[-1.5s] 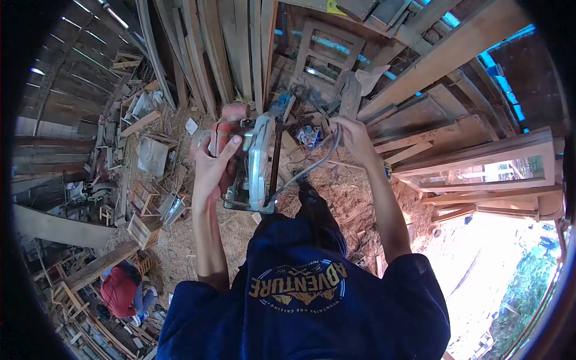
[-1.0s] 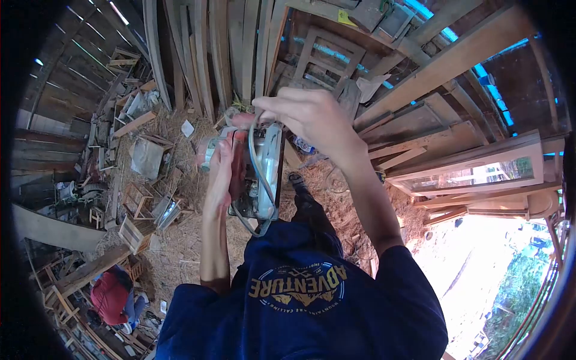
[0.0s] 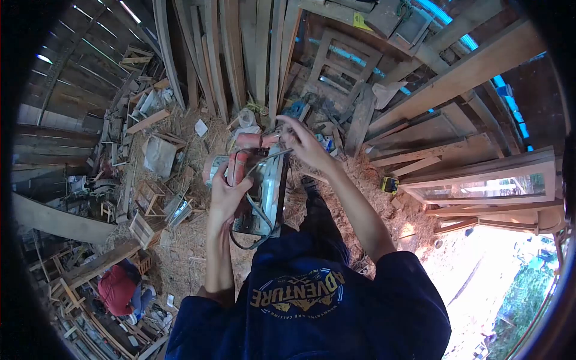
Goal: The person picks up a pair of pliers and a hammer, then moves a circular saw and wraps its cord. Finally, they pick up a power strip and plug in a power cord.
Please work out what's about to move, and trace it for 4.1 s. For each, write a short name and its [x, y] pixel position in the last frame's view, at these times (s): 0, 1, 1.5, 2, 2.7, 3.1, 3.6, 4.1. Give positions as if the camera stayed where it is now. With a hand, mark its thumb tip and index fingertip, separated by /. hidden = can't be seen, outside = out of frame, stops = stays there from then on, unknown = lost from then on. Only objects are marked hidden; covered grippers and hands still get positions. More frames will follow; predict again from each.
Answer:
red and silver circular saw with cord: [254, 183] [222, 184] [221, 184] [214, 188] [214, 201] [226, 195] [225, 187] [229, 190]
left hand: [252, 178]/[240, 160] [210, 176]/[200, 165] [211, 173]/[205, 165] [206, 177]/[198, 167] [205, 178]/[199, 173] [219, 184]/[209, 170] [218, 179]/[204, 166] [223, 177]/[210, 162]
right hand: [283, 135]/[278, 120] [341, 133]/[351, 125] [340, 99]/[342, 92] [292, 123]/[287, 114] [217, 196]/[210, 173] [242, 190]/[245, 163] [309, 148]/[309, 145] [295, 101]/[298, 99]

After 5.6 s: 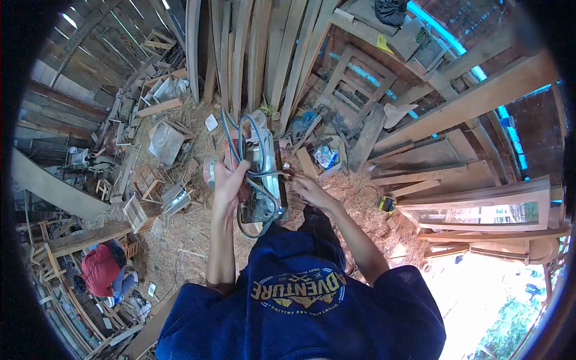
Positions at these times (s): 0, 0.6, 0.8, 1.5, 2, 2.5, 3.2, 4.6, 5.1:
red and silver circular saw with cord: [254, 178] [244, 175] [244, 174] [239, 170] [255, 168] [294, 151] [337, 124] [280, 152] [273, 153]
left hand: [247, 161]/[242, 154] [230, 164]/[225, 157] [228, 164]/[224, 156] [225, 157]/[221, 149] [251, 154]/[244, 138] [316, 129]/[306, 113] [363, 103]/[353, 87] [287, 146]/[284, 140] [276, 153]/[274, 148]
right hand: [290, 187]/[287, 179] [329, 125]/[329, 126] [317, 118]/[321, 111] [344, 112]/[353, 107] [319, 112]/[325, 113] [335, 106]/[334, 104] [393, 85]/[393, 82] [293, 132]/[296, 128] [286, 141]/[286, 136]

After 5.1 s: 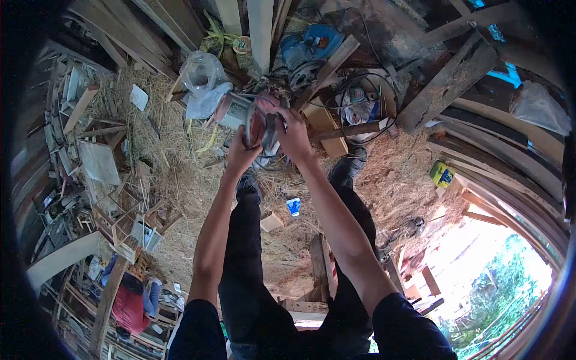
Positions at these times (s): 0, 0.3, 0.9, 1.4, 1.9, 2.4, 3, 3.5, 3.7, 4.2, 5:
red and silver circular saw with cord: [255, 121] [257, 125] [256, 122] [244, 128] stops
long flat metal file: hidden hidden hidden hidden hidden hidden [360, 100] [351, 90] [357, 78] [359, 111] [363, 113]
round blue and pink tape measure: hidden hidden hidden [357, 95] [357, 95] [355, 96] [367, 110] [382, 114] [378, 123] [360, 130] [364, 132]
left hand: [260, 145]/[254, 134] [264, 147]/[258, 137] [262, 142]/[230, 119] [340, 124]/[332, 103] [349, 103]/[343, 89] [350, 106]/[341, 87] [353, 113]/[356, 96] [338, 116]/[330, 87] [341, 118]/[330, 88] [355, 116]/[349, 122] [358, 110]/[353, 123]
right hand: [279, 120]/[276, 107] [281, 127]/[280, 115] [281, 130]/[283, 116] [362, 119]/[365, 111] [352, 98]/[367, 92] [350, 98]/[363, 91] [364, 114]/[372, 109] [378, 118]/[385, 112] [370, 135]/[386, 115] [354, 150]/[372, 121] [358, 153]/[374, 126]

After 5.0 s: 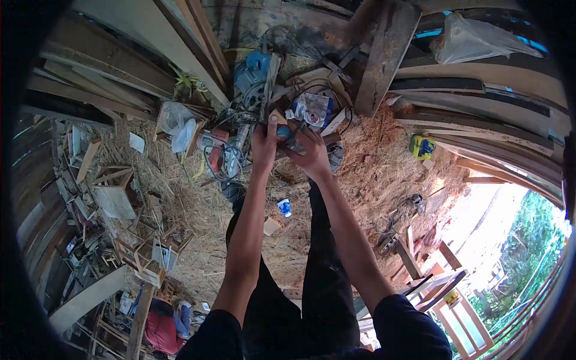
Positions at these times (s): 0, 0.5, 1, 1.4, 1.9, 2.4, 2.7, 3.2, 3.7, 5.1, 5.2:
long flat metal file: [278, 118] [244, 153] hidden hidden hidden hidden hidden hidden hidden hidden hidden
round blue and pink tape measure: [285, 132] [264, 160] hidden hidden hidden hidden hidden hidden hidden hidden hidden
left hand: [273, 118]/[279, 127] [242, 144]/[253, 151] unknown
right hand: [286, 150]/[291, 125] [253, 170]/[261, 141] unknown

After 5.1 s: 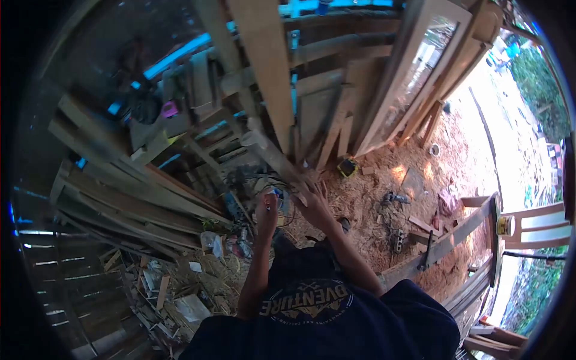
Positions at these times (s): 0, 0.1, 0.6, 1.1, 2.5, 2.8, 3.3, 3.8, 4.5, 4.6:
left hand: [273, 196]/[272, 190] [297, 194]/[295, 187] [384, 186]/[379, 180] [373, 172]/[370, 168] [390, 202]/[388, 200] [402, 212]/[400, 210] [408, 202]/[407, 201] [412, 203]/[412, 203] [397, 207]/[399, 206] [399, 206]/[401, 206]
right hand: [293, 199]/[295, 183] [318, 201]/[319, 185] [404, 201]/[405, 190] [397, 192]/[399, 184] [389, 220]/[389, 222] [398, 227]/[398, 230] [402, 215]/[401, 219] [408, 212]/[407, 215] [396, 214]/[398, 215] [395, 215]/[397, 217]

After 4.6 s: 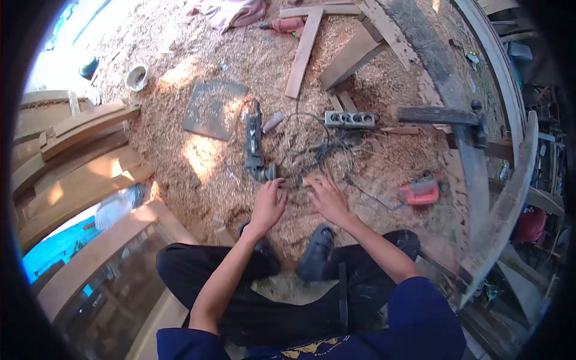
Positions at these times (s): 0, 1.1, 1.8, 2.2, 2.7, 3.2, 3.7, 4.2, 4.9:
left hand: [284, 189]/[281, 178] [300, 166]/[298, 159] [305, 142]/[304, 133] [298, 145]/[296, 136] [308, 133]/[308, 124] [409, 118]/[405, 110] unknown
right hand: [310, 192]/[311, 178] [321, 135]/[325, 126] [324, 124]/[323, 110] [322, 130]/[319, 116] [336, 142]/[346, 125] [435, 124]/[417, 117] unknown

